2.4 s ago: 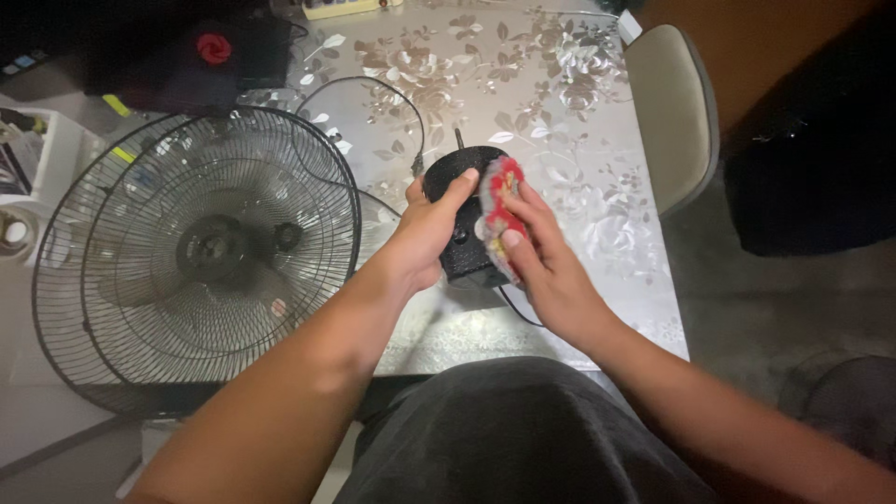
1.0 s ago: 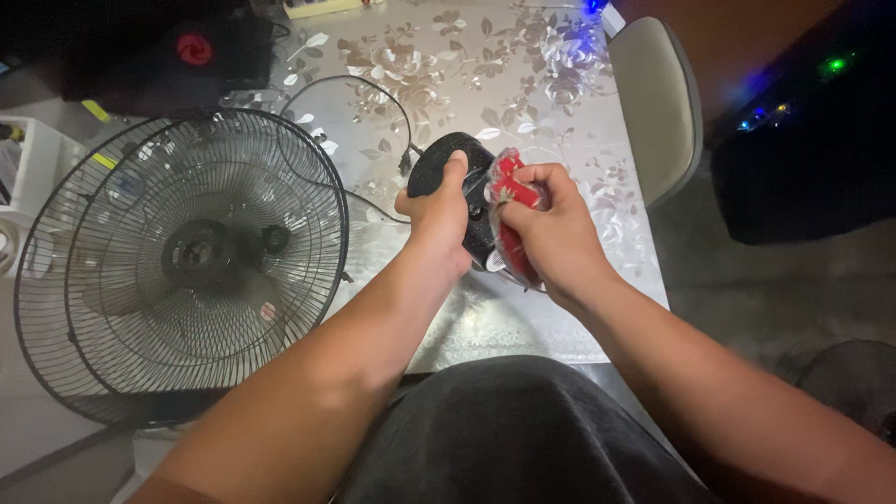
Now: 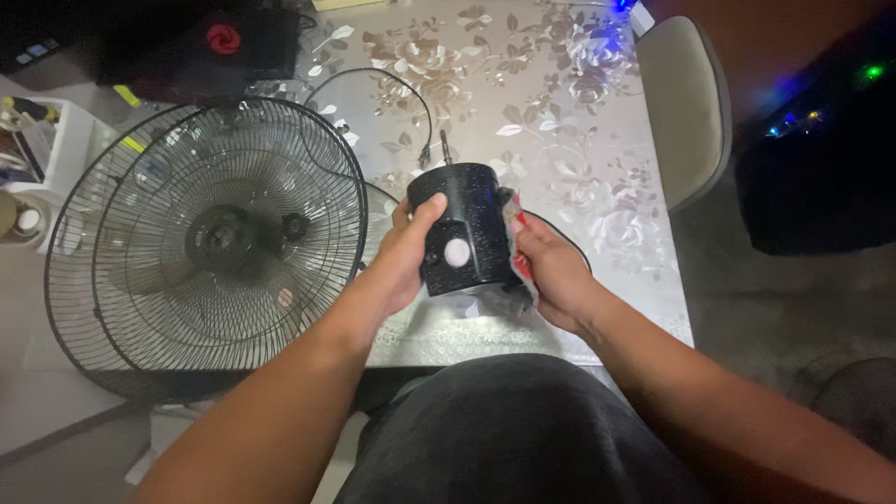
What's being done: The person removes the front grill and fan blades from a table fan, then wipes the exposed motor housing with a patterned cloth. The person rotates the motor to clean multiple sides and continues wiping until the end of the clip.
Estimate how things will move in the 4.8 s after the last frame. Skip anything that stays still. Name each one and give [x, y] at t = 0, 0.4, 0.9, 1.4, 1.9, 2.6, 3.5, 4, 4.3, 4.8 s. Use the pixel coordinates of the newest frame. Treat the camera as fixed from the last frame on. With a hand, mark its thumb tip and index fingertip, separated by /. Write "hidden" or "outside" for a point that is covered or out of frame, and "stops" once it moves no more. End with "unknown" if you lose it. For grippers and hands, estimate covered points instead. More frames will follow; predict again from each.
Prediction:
black fan motor housing: [461, 230] [457, 253] [475, 260] [470, 263] [477, 262] [472, 258] stops
red patterned cloth with grey back: [518, 249] [519, 259] [514, 253] [495, 256] [526, 250] [496, 229] [552, 268] [530, 258] [535, 252] [517, 246]
left hand: [439, 195]/[424, 190] [431, 224]/[444, 234] [446, 231]/[460, 243] [463, 227]/[426, 233] [481, 237]/[425, 234] [477, 237]/[428, 232] [471, 235]/[433, 230] [473, 233]/[417, 229] stops
right hand: [517, 222]/[491, 213] [524, 237]/[512, 224] [515, 247]/[510, 232] [496, 266]/[496, 233] [533, 256]/[528, 225] [489, 215]/[482, 202] [552, 241]/[552, 230] [523, 265]/[526, 223] [531, 245]/[533, 226] [506, 220]/[521, 215]

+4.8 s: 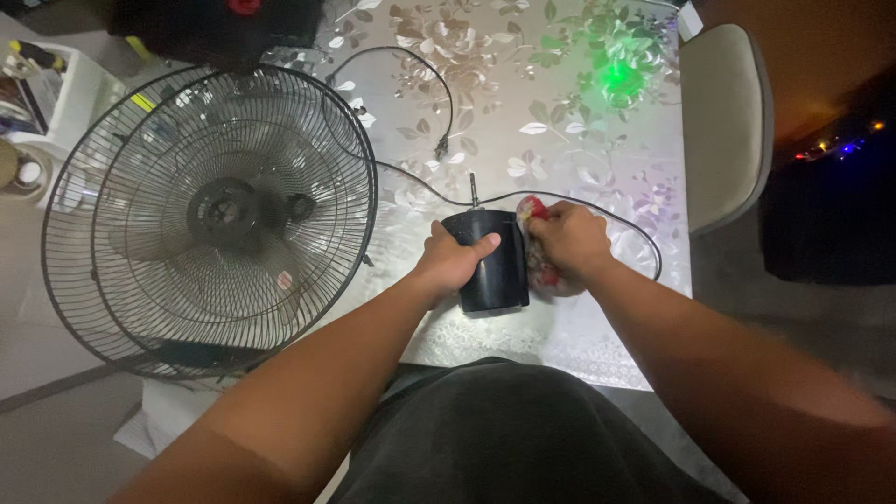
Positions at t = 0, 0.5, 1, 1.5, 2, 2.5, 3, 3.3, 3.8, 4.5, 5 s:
red patterned cloth with grey back: [540, 252] [536, 258] [555, 278] [538, 295] [548, 317] [556, 294] [555, 315] [551, 292] [586, 327] [555, 316] [554, 296]
left hand: [496, 238]/[434, 227] [492, 241]/[444, 229] [496, 238]/[450, 228] [497, 237]/[447, 226] [500, 237]/[437, 220] [501, 236]/[444, 223] [503, 235]/[443, 221] [504, 237]/[440, 220] [503, 238]/[444, 222] [485, 235]/[463, 225] [464, 247]/[443, 242]
right hand: [532, 225]/[547, 220] [537, 236]/[534, 208] [553, 253]/[558, 235] [527, 245]/[536, 243] [535, 274]/[554, 265] [546, 238]/[554, 229] [548, 262]/[559, 252] [544, 224]/[548, 219] [545, 262]/[543, 245] [554, 265]/[545, 268] [558, 237]/[565, 216]

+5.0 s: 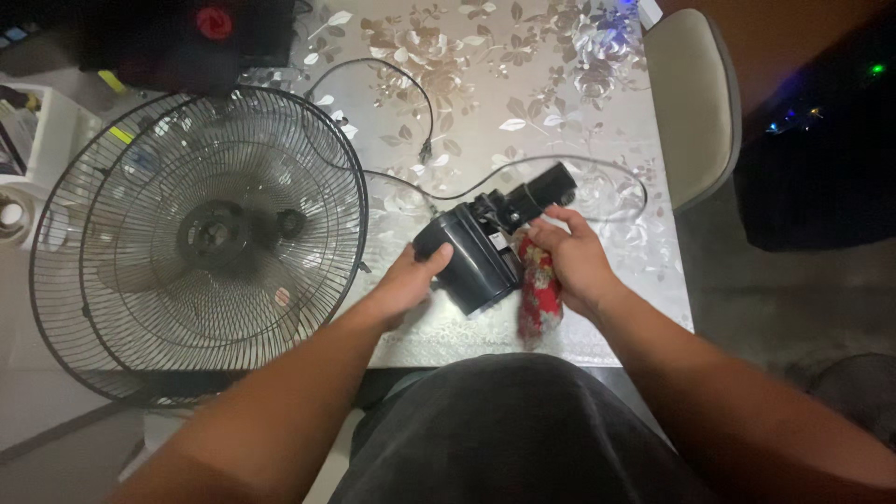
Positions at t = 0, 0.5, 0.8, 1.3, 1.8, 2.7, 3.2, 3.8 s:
black fan motor housing: [469, 256] [480, 255] [480, 255] [486, 256] [487, 253] [489, 252] [491, 251] [500, 236]
red patterned cloth with grey back: [539, 287] [559, 239] [555, 251] [564, 258] [524, 235] [499, 223] [549, 232] [596, 229]
left hand: [448, 247]/[428, 244] [460, 257]/[438, 209] [461, 257]/[441, 210] [465, 256]/[443, 210] [466, 252]/[445, 206] [469, 249]/[447, 205] [469, 248]/[447, 202] [484, 232]/[457, 191]
right hand: [537, 229]/[543, 209] [558, 204]/[556, 173] [594, 241]/[590, 214] [600, 254]/[583, 240] [524, 257]/[520, 240] [516, 236]/[498, 221] [572, 220]/[555, 211] [639, 197]/[625, 183]

